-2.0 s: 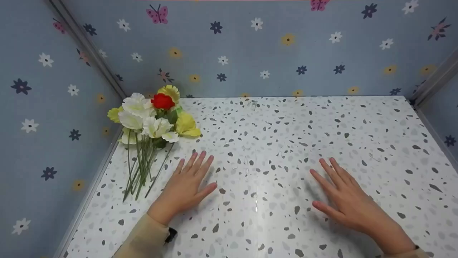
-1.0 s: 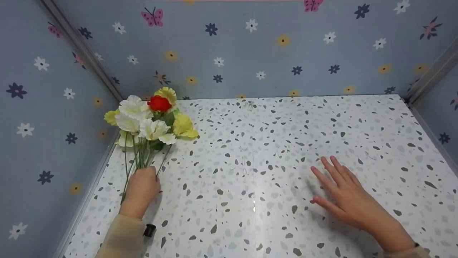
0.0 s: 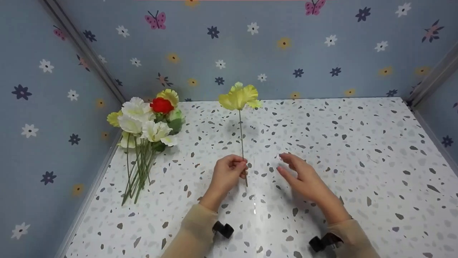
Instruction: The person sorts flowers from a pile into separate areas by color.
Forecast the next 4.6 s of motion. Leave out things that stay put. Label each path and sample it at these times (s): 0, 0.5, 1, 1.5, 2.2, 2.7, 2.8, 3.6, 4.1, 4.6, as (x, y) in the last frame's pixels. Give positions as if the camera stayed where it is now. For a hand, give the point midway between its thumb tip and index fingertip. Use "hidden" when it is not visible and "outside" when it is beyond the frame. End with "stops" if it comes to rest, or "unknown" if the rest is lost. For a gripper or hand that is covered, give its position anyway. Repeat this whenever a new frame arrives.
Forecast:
yellow artificial flower: (240, 103) (280, 107) (269, 110) (292, 109) (380, 108) (410, 122) (409, 124) (405, 129) stops
left hand: (241, 159) (271, 165) (274, 168) (270, 166) (179, 149) (138, 159) (136, 160) (137, 165) (137, 165) (139, 159)
right hand: (274, 158) (270, 154) (269, 157) (285, 151) (374, 152) (418, 165) (416, 166) (426, 172) (425, 174) (425, 176)

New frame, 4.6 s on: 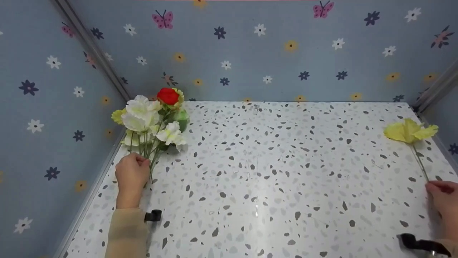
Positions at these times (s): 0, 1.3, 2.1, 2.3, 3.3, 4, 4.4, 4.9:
red rose: (167, 105) (227, 101) (284, 110) (288, 114) (294, 108) (284, 105) (295, 103) (334, 92)
left hand: (142, 157) (218, 159) (271, 168) (270, 169) (275, 178) (272, 175) (266, 170) (191, 142)
right hand: (431, 184) (339, 155) (271, 156) (269, 157) (276, 152) (271, 159) (278, 154) (317, 145)

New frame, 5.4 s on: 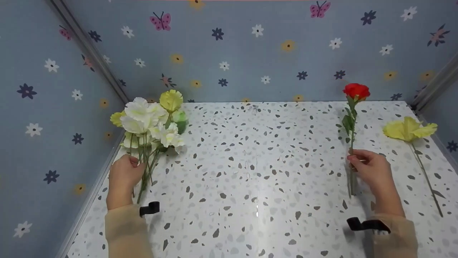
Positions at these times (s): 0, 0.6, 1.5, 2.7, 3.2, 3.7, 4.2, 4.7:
red rose: (353, 108) (354, 123) (352, 125) stops
white artificial flower: (169, 137) (169, 137) (159, 120) (162, 107) (171, 101) (216, 105) (229, 127) (232, 129)
left hand: (137, 159) (137, 168) (141, 157) (157, 145) (173, 140) (221, 148) (248, 164) (246, 159)
right hand: (343, 151) (353, 159) (352, 161) (355, 166) (342, 154) (281, 162) (253, 182) (252, 184)

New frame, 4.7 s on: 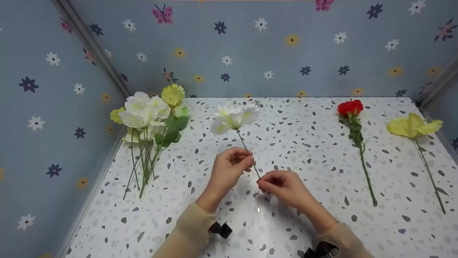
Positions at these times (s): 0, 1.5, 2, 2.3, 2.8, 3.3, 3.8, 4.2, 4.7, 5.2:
white artificial flower: (235, 124) (303, 105) (307, 111) (307, 112) (301, 117) (297, 116) stops
yellow artificial flower: (172, 98) (172, 98) (172, 98) (172, 98) (172, 98) (176, 99) (176, 97) (175, 96) (174, 92) (187, 71)
left hand: (248, 154) (152, 141) (149, 156) (149, 157) (153, 157) (153, 157) (154, 153) (154, 152) (155, 148) (187, 139)
right hand: (254, 179) (303, 149) (306, 149) (307, 150) (301, 151) (294, 149) (292, 151) (293, 153) (303, 146) (307, 138)

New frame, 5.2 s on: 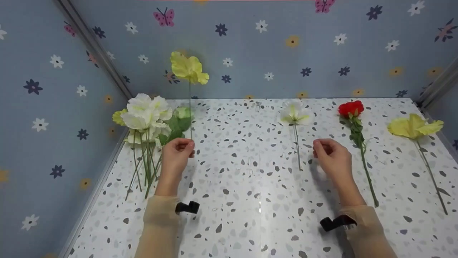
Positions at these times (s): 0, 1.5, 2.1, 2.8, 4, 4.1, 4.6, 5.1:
yellow artificial flower: (189, 73) (289, 87) (279, 86) (308, 84) (305, 102) (310, 99) (388, 78) (393, 112)
left hand: (189, 140) (271, 177) (270, 176) (245, 162) (159, 151) stops
right hand: (308, 139) (271, 149) (268, 154) (297, 138) (304, 141) (309, 139) (381, 132) (406, 153)

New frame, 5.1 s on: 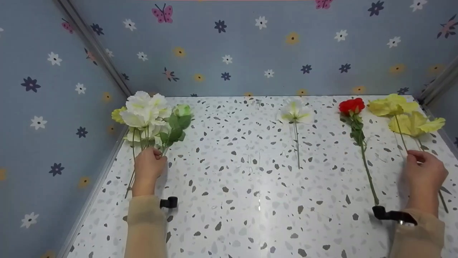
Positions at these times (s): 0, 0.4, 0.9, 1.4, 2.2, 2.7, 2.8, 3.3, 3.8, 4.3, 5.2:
pale green rose: (178, 124) (178, 124) (176, 121) (197, 93) (241, 97) (244, 99) (244, 99) (244, 102) (260, 101) (249, 113) (249, 115)
left hand: (158, 151) (157, 154) (161, 149) (197, 135) (243, 150) (244, 150) (244, 150) (244, 151) (175, 141) (138, 159) (143, 161)
right hand: (407, 150) (415, 154) (400, 135) (309, 134) (247, 177) (245, 180) (245, 180) (247, 178) (256, 163) (246, 156) (244, 157)

